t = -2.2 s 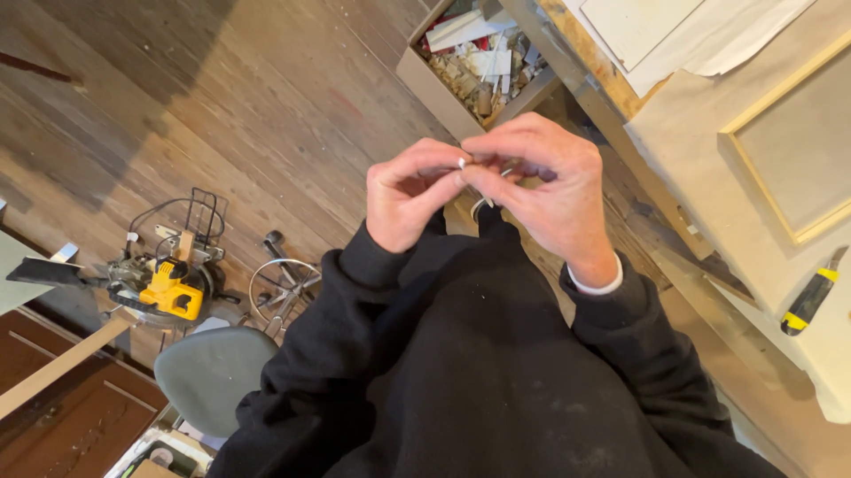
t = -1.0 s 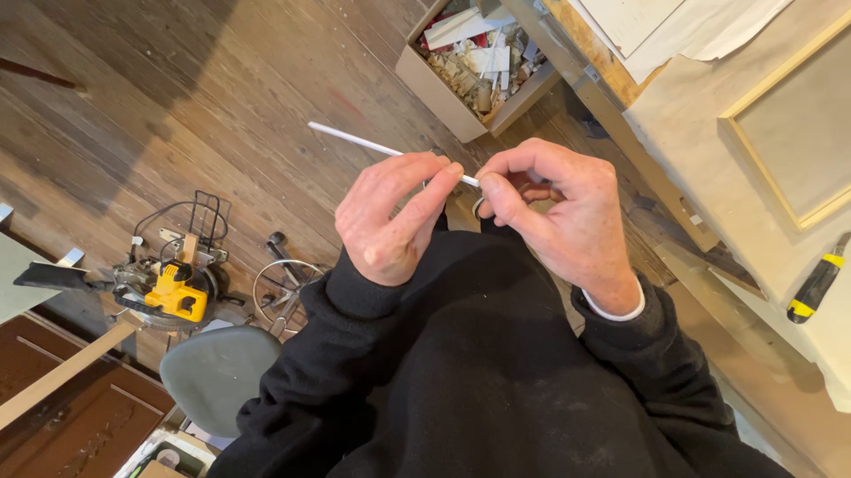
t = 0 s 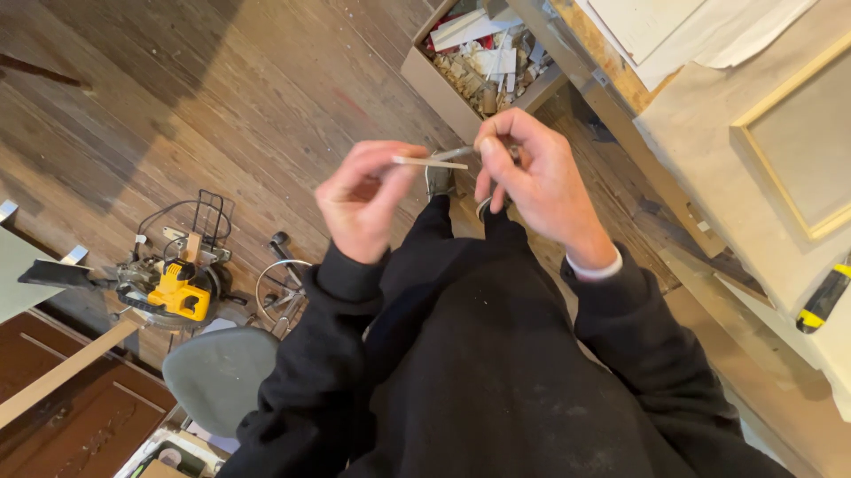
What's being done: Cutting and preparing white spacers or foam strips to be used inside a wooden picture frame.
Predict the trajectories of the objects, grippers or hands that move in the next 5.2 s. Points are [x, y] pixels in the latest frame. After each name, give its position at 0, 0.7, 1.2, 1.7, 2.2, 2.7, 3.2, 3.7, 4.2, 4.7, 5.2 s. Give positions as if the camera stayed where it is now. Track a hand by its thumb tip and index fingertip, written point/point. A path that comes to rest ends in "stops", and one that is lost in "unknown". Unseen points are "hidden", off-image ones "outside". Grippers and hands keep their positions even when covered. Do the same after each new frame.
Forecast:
thin white spacer strip: [429, 162] [182, 182] [234, 149] [270, 134] [273, 132] [276, 125] [274, 126] [272, 131] [315, 89] [580, 198] [696, 237]
thin translucent tape piece: [455, 153] hidden hidden [506, 39] [501, 55] [496, 71] [504, 48] hidden hidden hidden hidden
left hand: [421, 164]/[410, 156] [126, 187]/[119, 185] [191, 146]/[188, 142] [238, 133]/[232, 126] [248, 133]/[242, 126] [263, 130]/[256, 119] [267, 130]/[258, 121] [267, 137]/[259, 128] [316, 94]/[315, 89] [568, 203]/[582, 200] [698, 235]/[712, 238]
right hand: [484, 141]/[477, 145] [501, 54]/[499, 60] [510, 46]/[509, 49] [508, 56]/[506, 53] [498, 75]/[494, 63] [499, 73]/[504, 75] [509, 60]/[512, 45] [503, 73]/[503, 50] [446, 128]/[450, 120] [563, 208]/[593, 191] [721, 256]/[697, 262]

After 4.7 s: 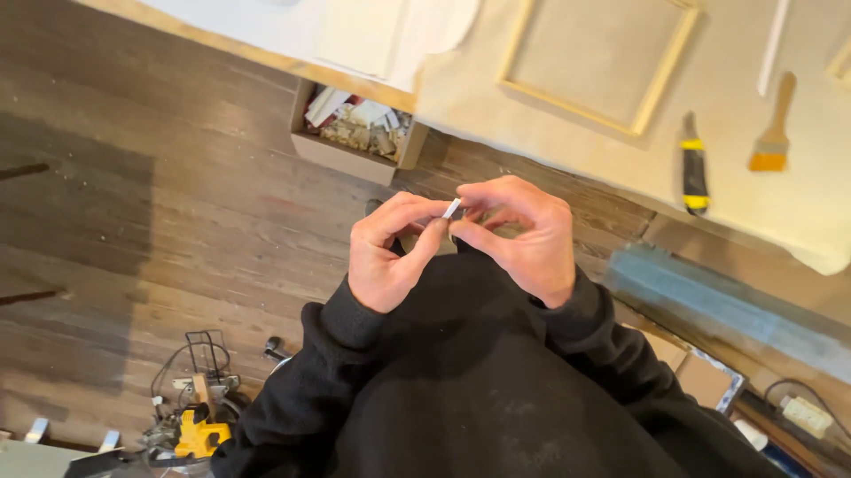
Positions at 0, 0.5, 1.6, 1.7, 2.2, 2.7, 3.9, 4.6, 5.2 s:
thin white spacer strip: [452, 208] [586, 161] [495, 155] [483, 158] [469, 163] [536, 153] [565, 139] [552, 156] [560, 152]
yellow and black utility knife: [694, 167] [694, 167] [547, 135] [567, 131] [537, 129] [584, 188] [640, 224] [662, 218] hidden
left hand: [445, 220]/[451, 210] [588, 158]/[600, 151] [503, 151]/[508, 151] [492, 155]/[499, 154] [494, 155]/[504, 153] [565, 160]/[569, 151] [646, 231]/[654, 222] [679, 237]/[700, 224] [699, 212]/[726, 190]
right hand: [449, 225]/[460, 194] [651, 149]/[636, 170] [534, 128]/[537, 121] [557, 117]/[562, 110] [523, 120]/[529, 114] [565, 183]/[569, 173] [600, 223]/[637, 213] [628, 215]/[655, 218] [636, 194]/[650, 202]

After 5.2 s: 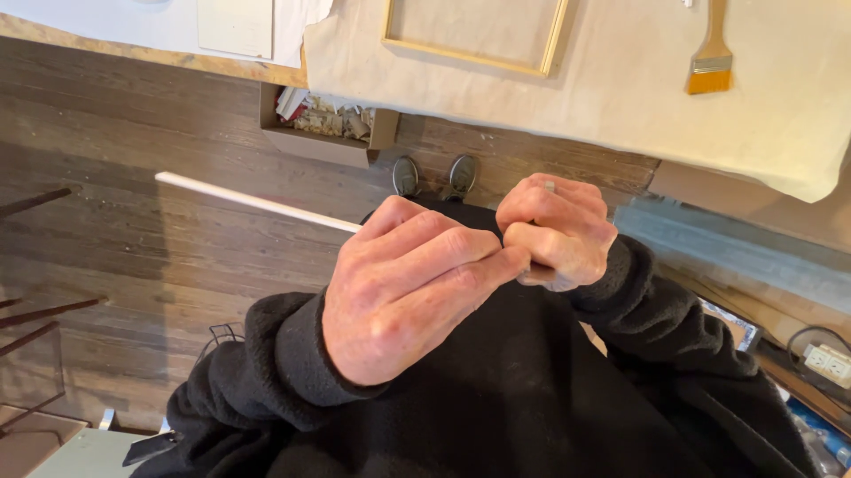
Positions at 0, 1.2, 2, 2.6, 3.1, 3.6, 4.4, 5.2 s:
thin white spacer strip: [332, 223] [451, 108] stops
yellow and black utility knife: hidden [550, 164] [543, 155] [540, 158] [539, 157] [544, 150] stops
left hand: [509, 268]/[520, 249] [515, 130]/[529, 119] [525, 130]/[540, 118] stops
right hand: [488, 237]/[511, 242] [541, 170]/[559, 139] [533, 163]/[548, 128] [529, 162]/[543, 127] stops

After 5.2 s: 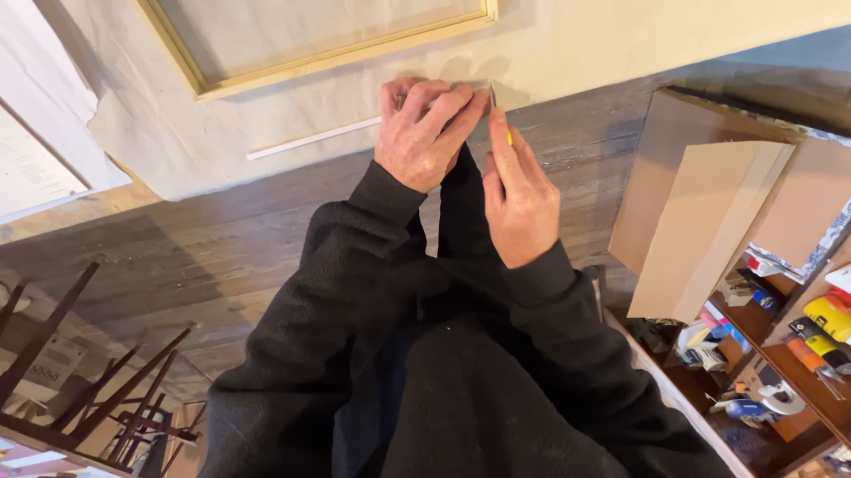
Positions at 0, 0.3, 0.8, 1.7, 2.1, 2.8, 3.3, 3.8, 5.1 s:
thin white spacer strip: [367, 123] [367, 122] [366, 123] [355, 133] [226, 243] [246, 335] outside outside outside
yellow and black utility knife: [508, 138] [507, 137] [507, 137] [520, 89] [525, 145] [415, 396] outside outside outside
left hand: [473, 109]/[485, 86] [473, 109]/[485, 85] [470, 108]/[484, 85] [442, 111]/[447, 101] [250, 220]/[236, 217] [64, 313]/[62, 276] outside outside outside
right hand: [491, 165]/[493, 118] [491, 163]/[492, 118] [491, 164]/[492, 115] [493, 104]/[514, 69] [486, 149]/[512, 133] [376, 388]/[362, 408] outside outside outside

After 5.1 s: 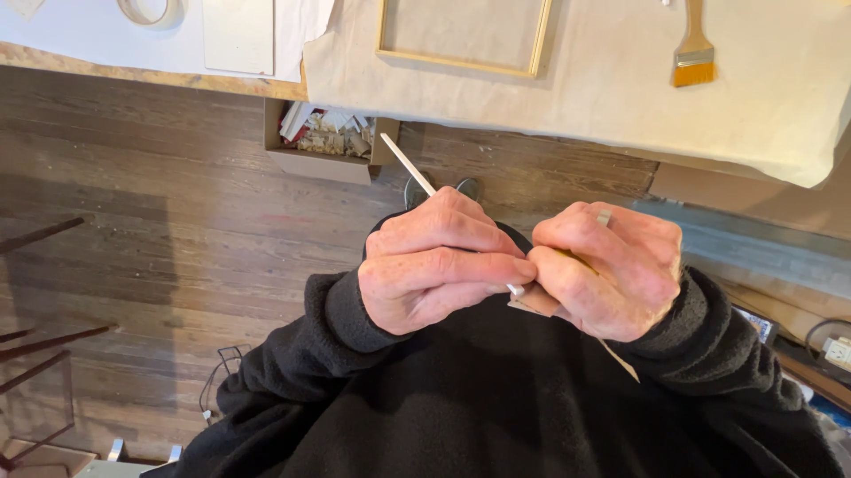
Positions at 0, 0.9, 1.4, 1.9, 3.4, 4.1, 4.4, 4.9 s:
thin white spacer strip: [429, 190] [398, 218] [381, 221] [448, 180] [454, 132] stops
yellow and black utility knife: [564, 259] [557, 212] [553, 188] hidden [544, 162] [540, 162] [538, 166] [542, 147]
left hand: [515, 287]/[522, 270] [534, 289]/[545, 275] [543, 272]/[564, 246] [568, 215]/[584, 199] [525, 142]/[542, 130] stops
right hand: [500, 260]/[533, 257] [519, 262]/[543, 262] [526, 245]/[540, 249] [544, 207]/[556, 211] [534, 173]/[551, 135] stops

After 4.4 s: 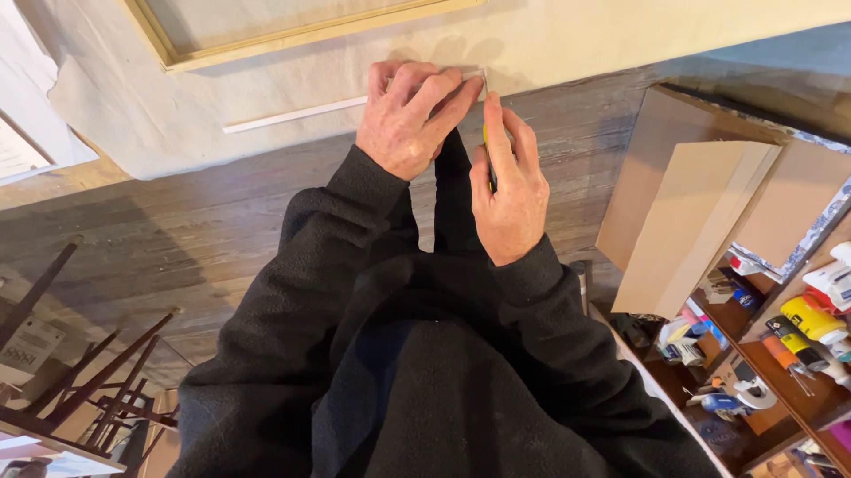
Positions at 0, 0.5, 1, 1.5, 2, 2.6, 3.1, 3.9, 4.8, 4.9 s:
thin white spacer strip: [350, 102] [351, 102] [350, 103] [349, 101] [349, 99] [351, 101] [330, 104] [352, 86] [342, 91] [339, 87]
yellow and black utility knife: [488, 146] [487, 115] [496, 124] [484, 129] [486, 97] [508, 78] [563, 129] [465, 153] [472, 69] [471, 59]
left hand: [460, 102]/[480, 73] [463, 96]/[479, 72] [460, 98]/[478, 71] [459, 98]/[478, 70] [458, 97]/[478, 67] [447, 96]/[461, 79] [416, 112]/[429, 92] [208, 194]/[205, 192] [277, 95]/[272, 97] [272, 102]/[272, 96]
right hand: [482, 159]/[486, 100] [479, 160]/[486, 101] [476, 159]/[484, 104] [482, 160]/[486, 93] [477, 156]/[484, 102] [486, 94]/[503, 37] [525, 137]/[548, 123] [430, 143]/[440, 139] [456, 70]/[460, 55] [457, 62]/[463, 44]

